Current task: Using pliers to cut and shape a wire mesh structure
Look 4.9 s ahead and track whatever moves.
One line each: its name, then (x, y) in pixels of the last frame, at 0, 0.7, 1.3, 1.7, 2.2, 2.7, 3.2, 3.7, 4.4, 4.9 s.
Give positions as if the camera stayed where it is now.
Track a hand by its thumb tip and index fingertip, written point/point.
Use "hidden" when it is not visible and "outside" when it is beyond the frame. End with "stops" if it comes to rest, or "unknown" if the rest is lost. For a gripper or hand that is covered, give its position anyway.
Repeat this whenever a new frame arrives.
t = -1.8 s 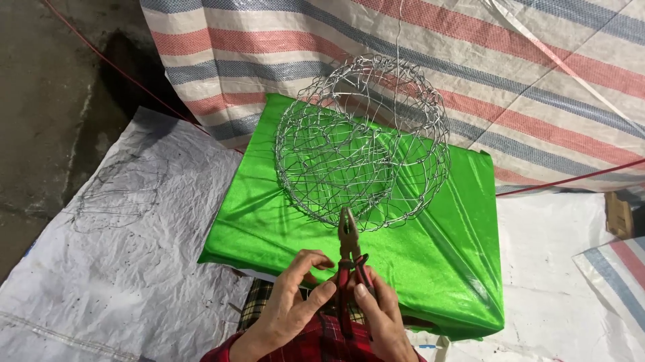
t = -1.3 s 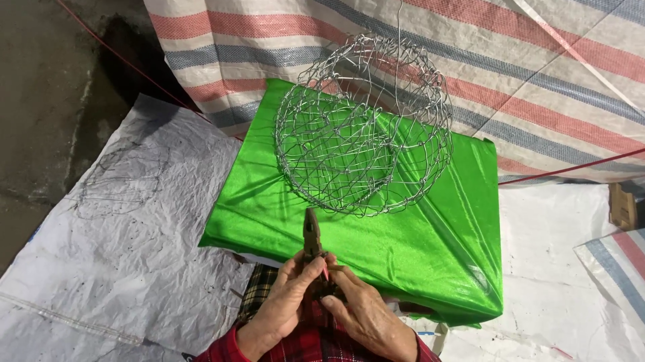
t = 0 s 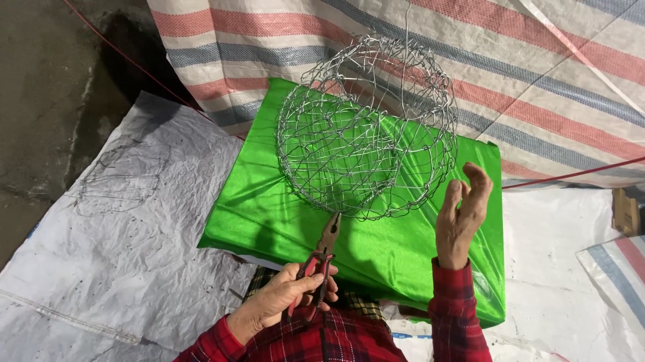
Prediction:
left hand: (324, 277)/(337, 274) (325, 277)/(341, 275) (329, 276)/(349, 273) (330, 283)/(343, 274) (330, 280)/(339, 273) (333, 277)/(342, 272) (335, 276)/(344, 272) (333, 269)/(344, 266) (330, 260)/(340, 270) (329, 262)/(344, 265)
right hand: (459, 183)/(466, 169) (462, 147)/(457, 132) (462, 146)/(456, 132) stops

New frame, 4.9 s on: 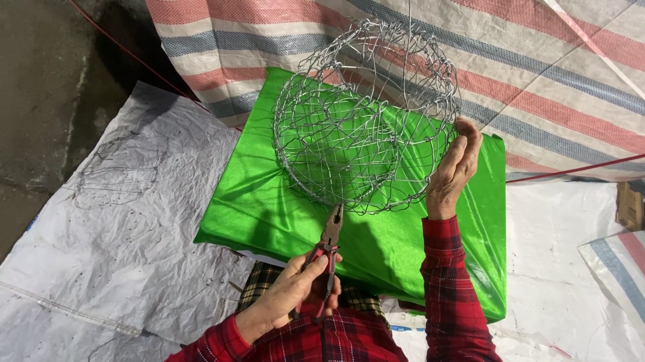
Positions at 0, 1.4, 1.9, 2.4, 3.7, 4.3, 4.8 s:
red-handled pliers: (326, 254) (327, 251) (323, 253) (318, 260) (341, 257) (364, 251) (376, 243)
left hand: (326, 258)/(342, 261) (326, 256)/(341, 259) (322, 256)/(344, 261) (323, 270)/(338, 269) (345, 264)/(361, 273) (365, 270)/(382, 271) (350, 244)/(355, 252)
right hand: (464, 141)/(456, 124) (462, 140)/(455, 124) (465, 141)/(468, 122) (354, 288)/(342, 294) (333, 297)/(340, 308) (376, 290)/(355, 276) (394, 271)/(369, 268)

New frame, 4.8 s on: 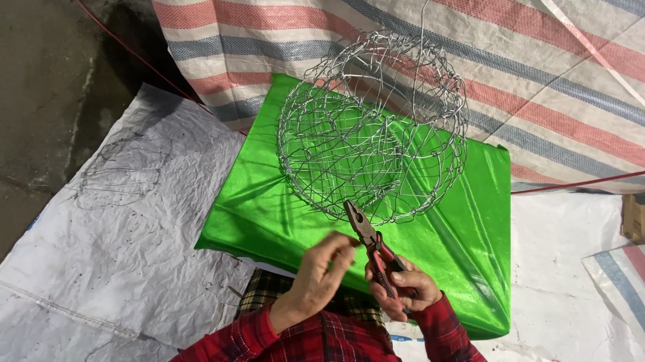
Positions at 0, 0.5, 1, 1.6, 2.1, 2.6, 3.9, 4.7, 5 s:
red-handled pliers: (376, 251) (377, 250) (382, 252) (387, 255) (387, 254) (385, 253) (366, 280) (354, 272) (357, 270)
left hand: (351, 253)/(355, 260) (342, 235)/(344, 212) (344, 223)/(348, 216) (343, 217)/(349, 210) (349, 219)/(340, 226) (347, 218)/(349, 223) (325, 228)/(330, 214) (325, 240)/(328, 223) (333, 232)/(341, 213)
right hand: (394, 280)/(369, 276) (395, 280)/(361, 265) (405, 282)/(372, 261) (405, 281)/(379, 257) (411, 277)/(381, 254) (402, 286)/(371, 257) (374, 309)/(357, 286) (353, 298)/(345, 277) (358, 294)/(348, 276)

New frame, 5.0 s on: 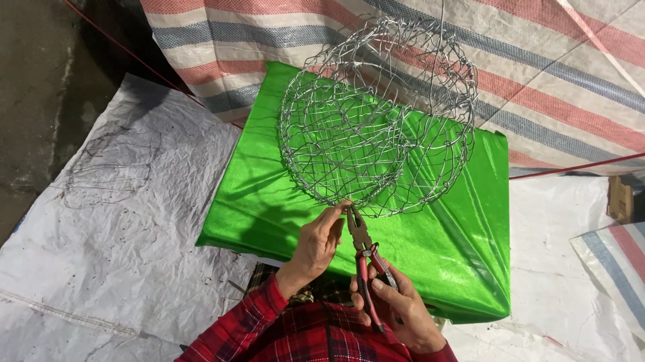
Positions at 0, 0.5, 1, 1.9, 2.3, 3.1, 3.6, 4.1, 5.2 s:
red-handled pliers: (368, 259) (366, 256) (373, 269) (390, 279) (505, 209) (485, 157) (503, 151) (533, 117) (534, 95)
wire mesh basket: (377, 117) (378, 115) (378, 115) (378, 115) (384, 120) (379, 122) (383, 119) (387, 102) (389, 76)
left hand: (340, 222)/(347, 202) (345, 218)/(349, 204) (332, 219)/(337, 203) (289, 171)/(288, 158) (313, 95)/(302, 72) (326, 52)/(332, 80) (303, 44)/(318, 74) (276, 45)/(280, 32) (273, 13)/(293, 45)
right hand: (371, 283)/(359, 266) (369, 280)/(368, 276) (382, 296)/(367, 278) (395, 309)/(382, 292) (486, 232)/(491, 214) (459, 167)/(471, 166) (471, 165)/(486, 161) (497, 138)/(509, 134) (507, 118)/(519, 125)

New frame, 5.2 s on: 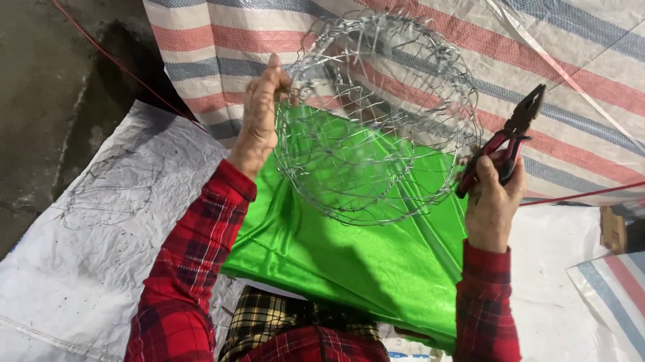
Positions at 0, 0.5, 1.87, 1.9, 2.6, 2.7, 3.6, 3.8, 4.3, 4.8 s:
red-handled pliers: (506, 139) (515, 113) (543, 244) (541, 248) (380, 296) (374, 292) (369, 283) stops
wire mesh basket: (377, 119) (389, 143) (390, 149) stops
left hand: (275, 67)/(292, 91) (291, 124)/(315, 134) (253, 162)/(240, 164) (252, 162)/(240, 169) (341, 254)/(348, 248) (342, 251)/(349, 242) (365, 260)/(384, 270) stops
right hand: (483, 158)/(494, 164) (498, 128)/(506, 124) (515, 267)/(521, 260) (514, 270)/(520, 263) (391, 322)/(371, 300) (382, 317)/(371, 300) (370, 305)/(363, 289) (368, 306)/(365, 284) (369, 306)/(365, 281) (372, 308)/(365, 289)

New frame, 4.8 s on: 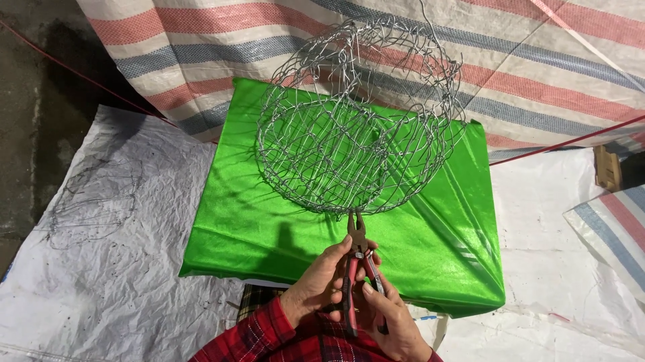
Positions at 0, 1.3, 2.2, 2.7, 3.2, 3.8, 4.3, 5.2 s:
red-handled pliers: (359, 261) (359, 261) (355, 261) (358, 262) (353, 264) (347, 264) (341, 265) (332, 254)
left hand: (351, 238)/(376, 247) (349, 236)/(374, 246) (347, 238)/(367, 247) (346, 238)/(374, 246) (344, 245)/(373, 256) (345, 255)/(349, 279) (342, 270)/(348, 279) (336, 252)/(338, 268)
right hand: (364, 286)/(355, 266) (358, 285)/(349, 279) (349, 273)/(338, 287) (355, 280)/(331, 282) (348, 286)/(339, 289) (337, 298)/(325, 280) (332, 302)/(319, 290) (321, 273)/(306, 280)

